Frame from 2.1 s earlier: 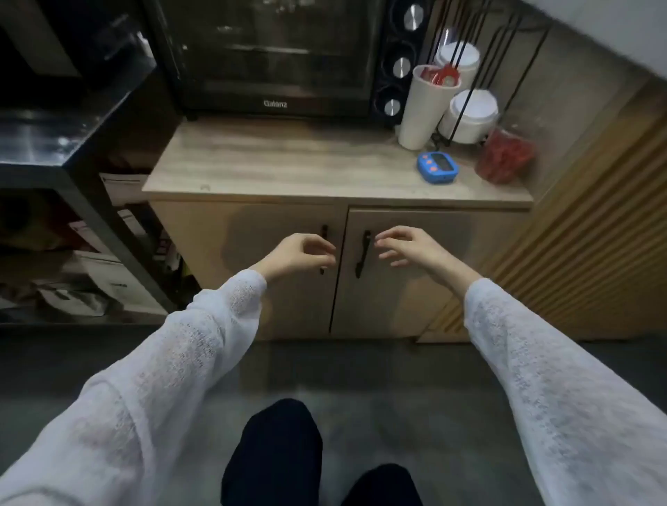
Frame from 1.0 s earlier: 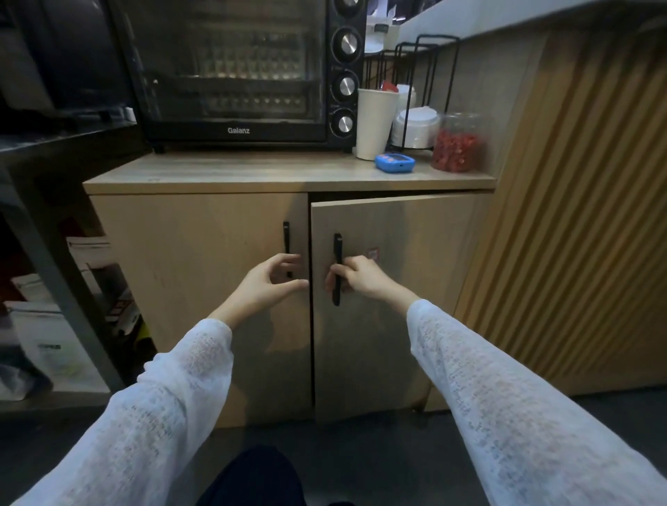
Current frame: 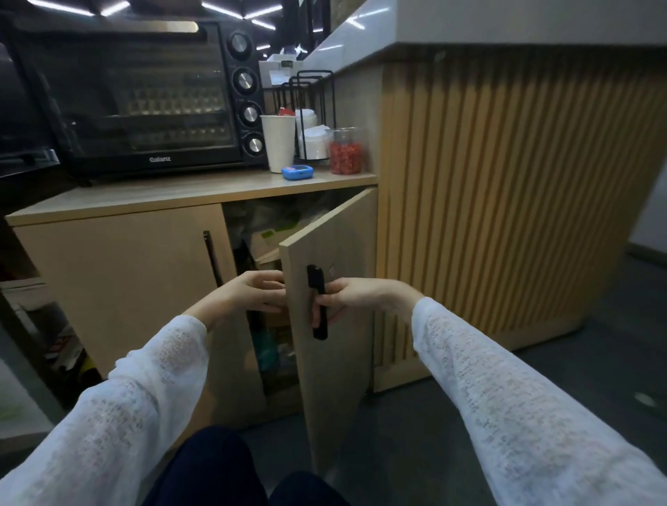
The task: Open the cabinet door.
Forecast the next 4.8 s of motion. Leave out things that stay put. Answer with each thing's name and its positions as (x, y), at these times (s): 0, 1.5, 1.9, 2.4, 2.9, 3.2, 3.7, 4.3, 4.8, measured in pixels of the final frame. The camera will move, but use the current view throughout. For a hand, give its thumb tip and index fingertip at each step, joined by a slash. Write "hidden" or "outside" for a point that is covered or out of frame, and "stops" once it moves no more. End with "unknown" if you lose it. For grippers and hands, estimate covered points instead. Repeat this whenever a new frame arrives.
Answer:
wooden cabinet door with black handle: (336, 329) (420, 331) (424, 313) (393, 272) stops
wooden cabinet door with black handle: (146, 308) (146, 308) (146, 308) (146, 308) (146, 308) (146, 308) (152, 316) (148, 340) (125, 359)
left hand: (298, 299)/(301, 283) (455, 274)/(437, 230) (391, 246)/(385, 218) (259, 253)/(252, 231) (197, 263)/(191, 252) (215, 264)/(201, 254) (212, 268)/(207, 264) (179, 295)/(186, 293) (124, 332)/(129, 319)
right hand: (321, 301)/(315, 311) (481, 228)/(466, 222) (431, 208)/(426, 195) (302, 231)/(299, 220) (243, 249)/(247, 235) (232, 250)/(245, 226) (228, 255)/(226, 241) (202, 279)/(199, 252) (143, 323)/(131, 285)

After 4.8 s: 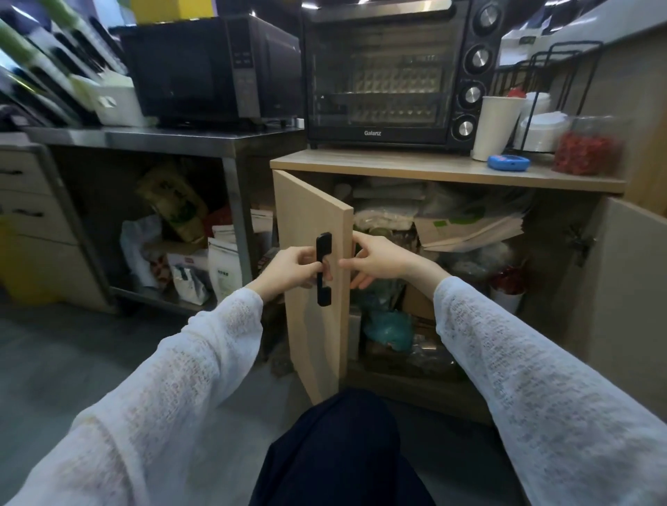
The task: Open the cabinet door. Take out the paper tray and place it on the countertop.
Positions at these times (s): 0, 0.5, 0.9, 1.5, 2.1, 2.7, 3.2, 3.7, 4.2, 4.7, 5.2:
wooden cabinet door with black handle: (311, 287) (271, 311) (251, 311) (252, 314) (222, 275) stops
stack of single-cup paper trays: hidden hidden (333, 281) (333, 281) (333, 281) (333, 281) (333, 281) (332, 276) (333, 281) (340, 277) (356, 270)
left hand: (321, 265)/(326, 257) (235, 270)/(239, 267) (165, 242)/(190, 253) (163, 243)/(186, 256) (202, 319)/(191, 316) (290, 300)/(286, 287) (331, 288)/(326, 277) (341, 286)/(330, 280) (332, 297)/(326, 284) (340, 294)/(334, 286) (356, 288)/(351, 280)
right hand: (336, 263)/(335, 231) (239, 276)/(240, 262) (203, 302)/(195, 266) (207, 305)/(192, 263) (215, 309)/(213, 263) (314, 300)/(321, 264) (359, 291)/(371, 274) (355, 292)/(363, 277) (354, 293)/(364, 282) (360, 293)/(365, 286) (375, 295)/(379, 282)

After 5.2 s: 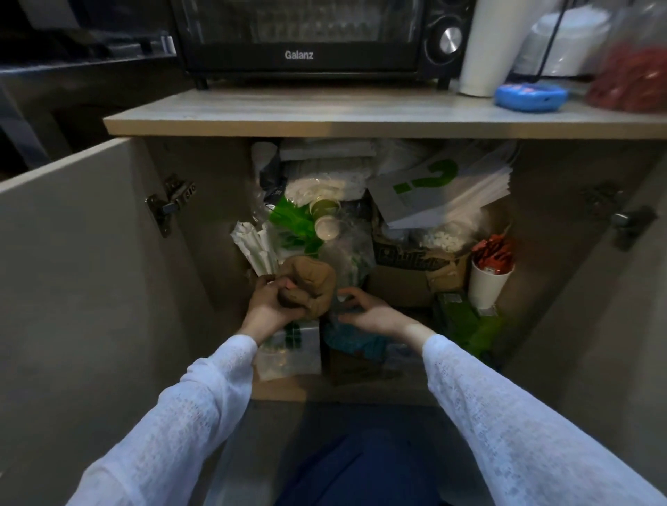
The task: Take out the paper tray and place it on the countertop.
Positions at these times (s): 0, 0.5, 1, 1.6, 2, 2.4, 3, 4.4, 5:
stack of single-cup paper trays: (307, 286) (360, 277) (406, 269) (466, 269) (474, 266) (440, 245) (461, 172) hidden hidden
left hand: (312, 315)/(301, 299) (351, 310)/(342, 287) (389, 288)/(380, 267) (467, 306)/(414, 221) (422, 318)/(425, 210) (395, 258)/(401, 208) (428, 141)/(428, 116) unknown
right hand: (340, 316)/(340, 291) (386, 322)/(399, 267) (441, 299)/(444, 237) (509, 298)/(520, 219) (523, 291)/(522, 219) (481, 270)/(469, 229) (502, 209)/(474, 174) unknown

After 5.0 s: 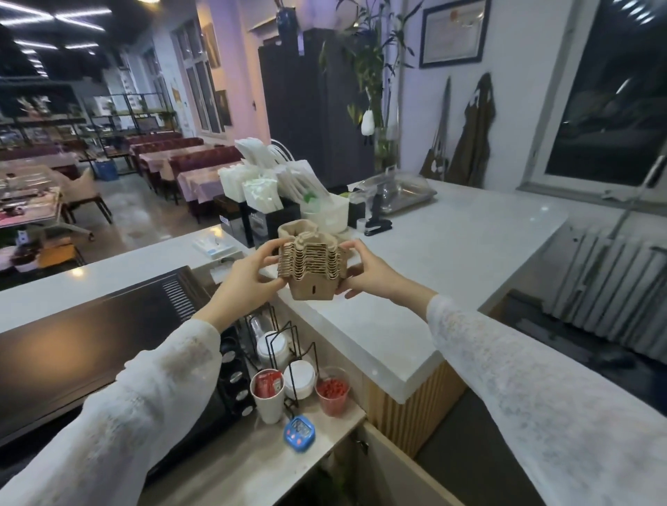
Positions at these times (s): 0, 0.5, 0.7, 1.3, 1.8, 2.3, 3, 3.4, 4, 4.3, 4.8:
stack of single-cup paper trays: (313, 269) (445, 252) (490, 250) (509, 230) (446, 218) (390, 214) (357, 214) (350, 212) (355, 210) (353, 214) (352, 220)
left hand: (293, 276)/(295, 238) (422, 260)/(427, 228) (466, 255)/(472, 226) (489, 231)/(496, 208) (445, 229)/(436, 201) (399, 227)/(380, 208) (366, 226)/(352, 205) (362, 227)/(331, 212) (356, 238)/(332, 238) (352, 243)/(339, 237) (363, 244)/(333, 231)
right hand: (343, 289)/(341, 252) (471, 267)/(465, 235) (514, 267)/(510, 235) (527, 247)/(524, 219) (458, 232)/(450, 207) (406, 225)/(390, 201) (362, 206)/(354, 215) (357, 209)/(354, 212) (361, 207)/(358, 210) (362, 213)/(361, 213) (361, 217)/(362, 216)

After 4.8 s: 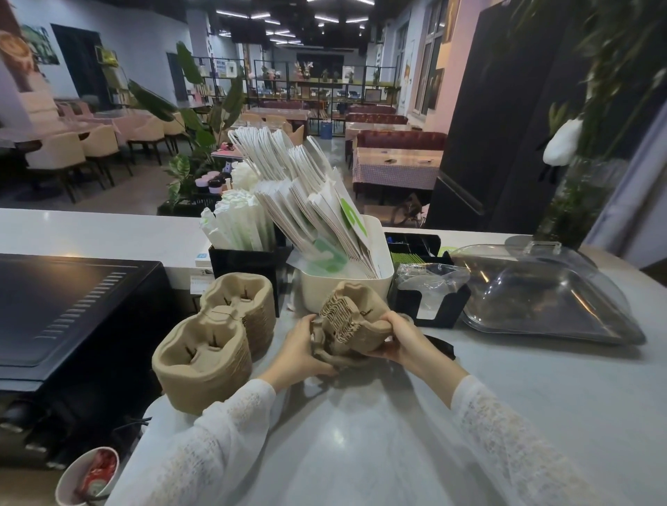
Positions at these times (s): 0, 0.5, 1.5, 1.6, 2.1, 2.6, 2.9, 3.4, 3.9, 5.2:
stack of single-cup paper trays: (354, 318) (359, 302) (344, 312) (342, 314) (346, 308) (334, 329) (325, 332) (317, 340) (314, 332) (301, 324)
single brown paper cup tray: (329, 346) (325, 323) (315, 317) (313, 318) hidden hidden hidden hidden hidden hidden
stack of two-cup paper trays: (214, 339) (214, 339) (214, 339) (214, 339) (214, 339) (214, 339) (214, 339) (214, 339) (214, 339) (226, 348)
left hand: (341, 373)/(321, 316) (343, 348)/(320, 296) (332, 349)/(320, 293) (329, 351)/(317, 296) (330, 314)/(302, 286) (317, 314)/(307, 300) (299, 315)/(296, 304) (294, 319)/(289, 312) (302, 357)/(291, 299) (250, 313)/(252, 306)
right hand: (377, 322)/(377, 321) (373, 310)/(361, 311) (358, 336)/(347, 332) (353, 337)/(340, 333) (372, 302)/(375, 292) (347, 301)/(354, 289) (350, 312)/(363, 303) (341, 316)/(353, 313) (327, 321)/(324, 318) (313, 327)/(321, 303)

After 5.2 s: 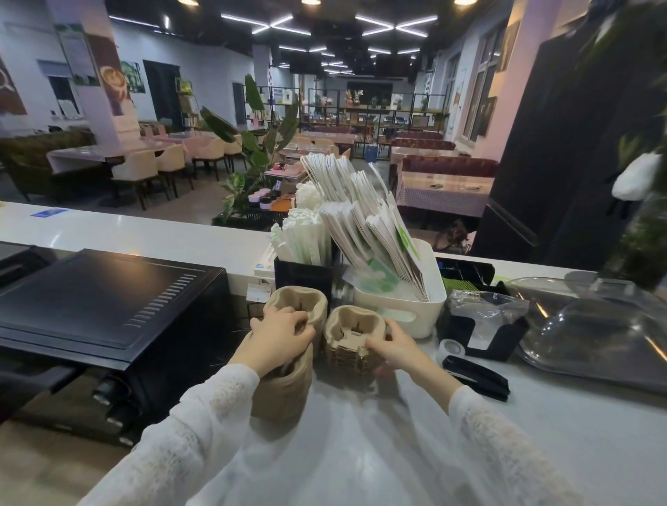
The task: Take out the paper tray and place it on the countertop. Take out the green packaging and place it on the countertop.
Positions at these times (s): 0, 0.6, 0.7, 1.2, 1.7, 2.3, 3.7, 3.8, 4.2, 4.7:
left hand: (310, 322)/(310, 316) (312, 319)/(311, 318) (313, 319)/(312, 318) (311, 319)/(310, 326) (313, 322)/(305, 322) (250, 406)/(259, 377) outside outside outside outside
right hand: (366, 342)/(373, 320) (363, 338)/(381, 306) (356, 339)/(369, 302) (349, 352)/(369, 315) (356, 353)/(369, 310) (376, 424)/(383, 385) outside outside outside outside

